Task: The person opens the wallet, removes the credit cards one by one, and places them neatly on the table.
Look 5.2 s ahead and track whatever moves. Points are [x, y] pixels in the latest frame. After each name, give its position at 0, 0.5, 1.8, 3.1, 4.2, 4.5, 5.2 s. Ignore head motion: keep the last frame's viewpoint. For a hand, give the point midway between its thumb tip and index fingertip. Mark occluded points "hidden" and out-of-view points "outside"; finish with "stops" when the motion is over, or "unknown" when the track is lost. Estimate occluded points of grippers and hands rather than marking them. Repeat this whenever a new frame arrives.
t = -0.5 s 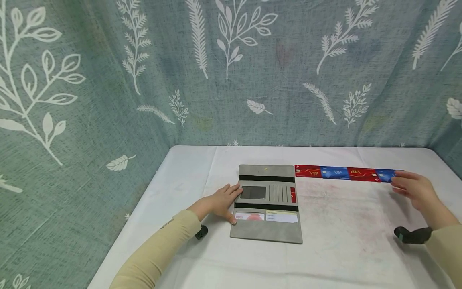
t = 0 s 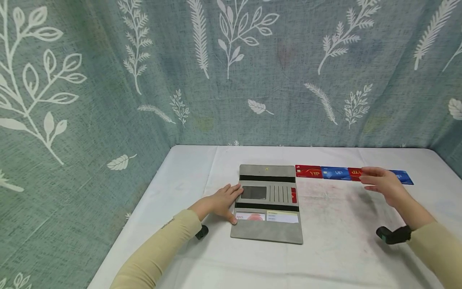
red VIP card: [295, 195] [295, 195] [294, 194] [295, 193] [300, 195] [302, 194] [310, 193]
right hand: [350, 172] [324, 178] [284, 194] [283, 191] [296, 190] [296, 191] [312, 191]

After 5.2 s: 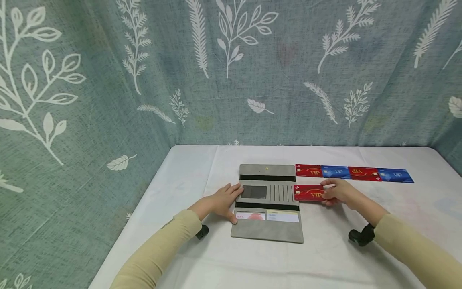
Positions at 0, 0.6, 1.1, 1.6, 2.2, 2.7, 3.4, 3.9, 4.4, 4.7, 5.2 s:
red VIP card: [310, 193] [316, 186] [312, 185] stops
right hand: [312, 190] [318, 184] [311, 185] [310, 188] [309, 186] [309, 186] [308, 187] [305, 192] [295, 201] [288, 210] [282, 218]

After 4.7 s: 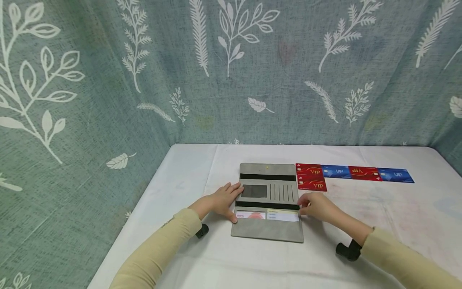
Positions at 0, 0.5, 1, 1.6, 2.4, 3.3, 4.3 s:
silver-white VIP card: [283, 217] [283, 217] [282, 216] [282, 216] [283, 214] [283, 211] [288, 206]
right hand: [288, 209] [282, 218] [280, 219] [281, 219] [283, 213] [281, 205] [286, 200]

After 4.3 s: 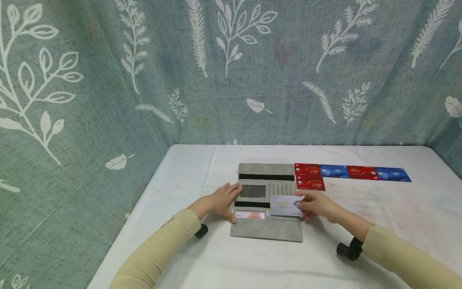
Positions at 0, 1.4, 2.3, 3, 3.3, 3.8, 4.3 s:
silver-white VIP card: [287, 206] [309, 196] [332, 188] [342, 186] [345, 186] [341, 185] [340, 184]
right hand: [285, 200] [312, 191] [335, 184] [347, 181] [349, 181] [345, 181] [343, 183]

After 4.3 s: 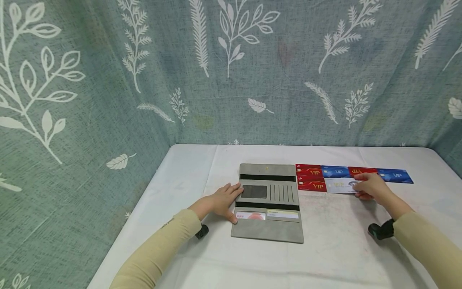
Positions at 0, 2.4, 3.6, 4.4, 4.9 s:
right hand: [344, 184] [338, 189] [303, 203] [290, 217] [283, 217]

